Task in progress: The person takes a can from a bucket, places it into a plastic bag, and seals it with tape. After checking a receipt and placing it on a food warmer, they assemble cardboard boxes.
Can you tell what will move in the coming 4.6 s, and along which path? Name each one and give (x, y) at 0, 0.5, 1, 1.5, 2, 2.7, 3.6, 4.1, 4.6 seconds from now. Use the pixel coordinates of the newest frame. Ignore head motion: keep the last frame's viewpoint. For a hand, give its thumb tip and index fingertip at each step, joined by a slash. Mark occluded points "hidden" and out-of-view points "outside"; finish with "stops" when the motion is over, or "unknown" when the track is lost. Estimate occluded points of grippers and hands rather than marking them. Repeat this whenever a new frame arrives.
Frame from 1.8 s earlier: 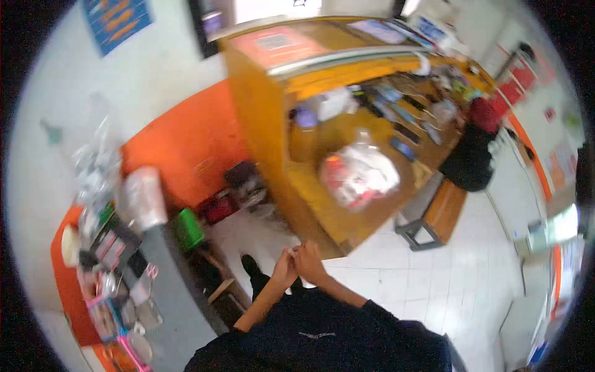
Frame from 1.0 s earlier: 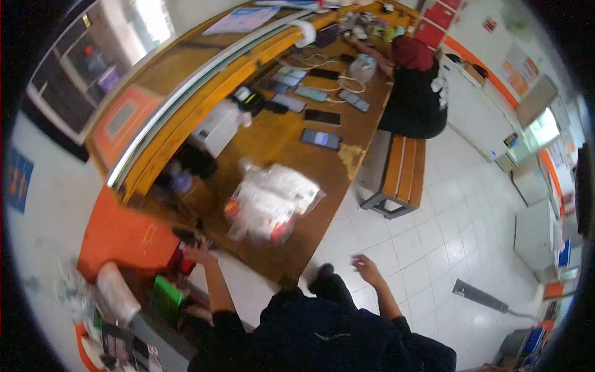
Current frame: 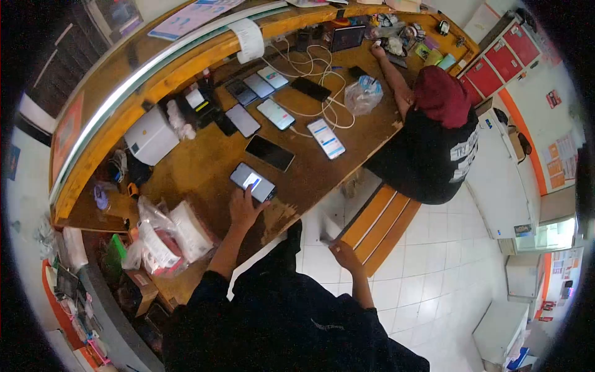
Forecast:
dark-cased smartphone: (253, 182) (248, 172) (226, 149) stops
left hand: (268, 205)/(250, 185) (266, 190)/(241, 175) (276, 144)/(259, 133) (213, 106)/(199, 93) (224, 92)/(212, 82) (220, 97)/(210, 90) (188, 120)/(176, 115) (183, 102)/(176, 96) (215, 89)/(209, 81)
right hand: (331, 246)/(332, 243) (344, 165)/(351, 156) (358, 138)/(358, 131) (361, 139)/(362, 136) (358, 149)/(358, 149) (356, 148)/(357, 150) (357, 141)/(359, 140) stops

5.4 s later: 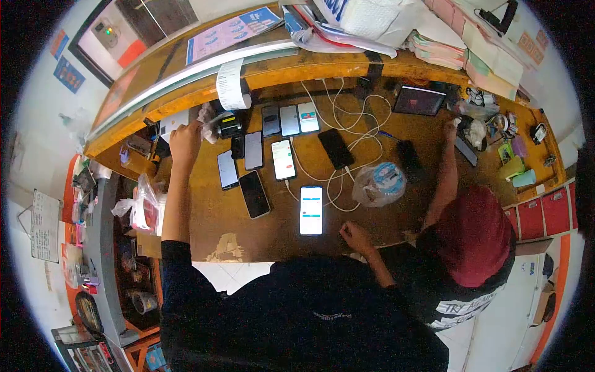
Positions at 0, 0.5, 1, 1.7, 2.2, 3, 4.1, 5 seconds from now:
long printed receipt: hidden (266, 183) (260, 142) (213, 141) (213, 208) (186, 202) (182, 209) (161, 117)
short printed order slip: hidden hidden hidden hidden hidden (194, 234) (185, 241) (171, 154)
left hand: (199, 128)/(198, 127) (302, 203)/(304, 195) (230, 75)/(234, 60) (179, 73)/(178, 56) (189, 207)/(214, 192) (186, 213)/(192, 208) (177, 238)/(190, 228) (163, 157)/(176, 151)
right hand: (342, 232)/(346, 231) (333, 230)/(340, 216) (297, 219)/(289, 201) (267, 205)/(254, 197) (203, 195)/(206, 194) (189, 214)/(195, 215) (166, 197)/(172, 181) (161, 99)/(156, 91)

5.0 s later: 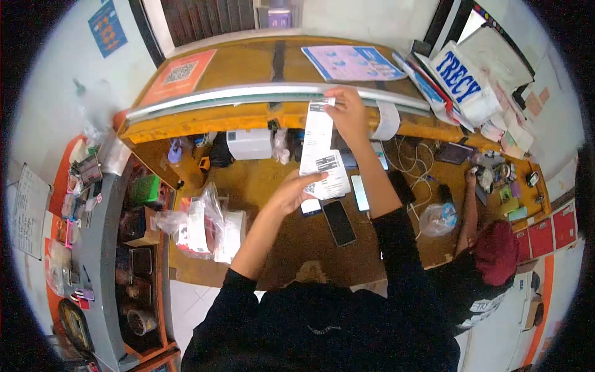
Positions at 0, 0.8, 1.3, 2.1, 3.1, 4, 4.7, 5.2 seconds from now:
long printed receipt: (318, 128) (319, 122) (255, 183) hidden hidden hidden hidden hidden
short printed order slip: (329, 176) (231, 231) (134, 359) hidden hidden hidden hidden hidden
left hand: (325, 177)/(327, 173) (210, 229)/(213, 221) (125, 365)/(124, 354) unknown
right hand: (327, 109)/(328, 97) (324, 104)/(323, 95) (193, 171)/(197, 151) unknown

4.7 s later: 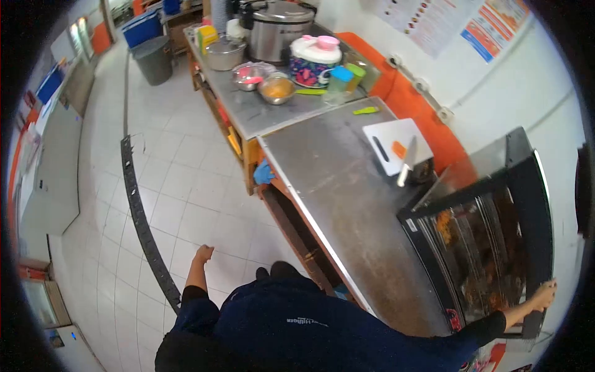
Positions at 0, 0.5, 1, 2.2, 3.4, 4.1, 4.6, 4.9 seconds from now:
left hand: (213, 246)/(210, 253) (184, 219)/(185, 224) (156, 202)/(159, 205) (174, 43)/(176, 45) (224, 5)/(225, 7) (223, 1)/(225, 0) (225, 4)/(229, 3) (227, 5)/(231, 5)
right hand: (554, 279)/(557, 283) (547, 181)/(551, 202) (184, 77)/(183, 77) (184, 5)/(184, 4) (226, 2)/outside (224, 3)/(227, 2) (225, 2)/(227, 2) outside

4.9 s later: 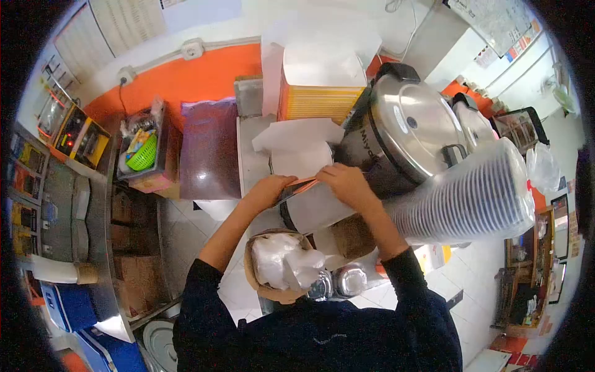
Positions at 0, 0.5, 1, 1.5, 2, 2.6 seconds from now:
stack of navy and white takeaway boxes: (299, 151) (337, 136) (467, 244) (499, 283) (519, 274) (523, 239)
single navy and white takeaway box: hidden hidden (482, 336) (511, 294) (525, 243) (506, 192)
left hand: (281, 190)/(296, 177) (279, 182)/(272, 150) (470, 357)/(506, 299) (503, 313)/(515, 273) (525, 248)/(521, 226) (503, 202)/(499, 196)
right hand: (329, 183)/(322, 178) (437, 155)/(439, 143) (504, 289)/(507, 285) (512, 296)/(512, 292) (525, 288)/(526, 287) (532, 248)/(532, 248)

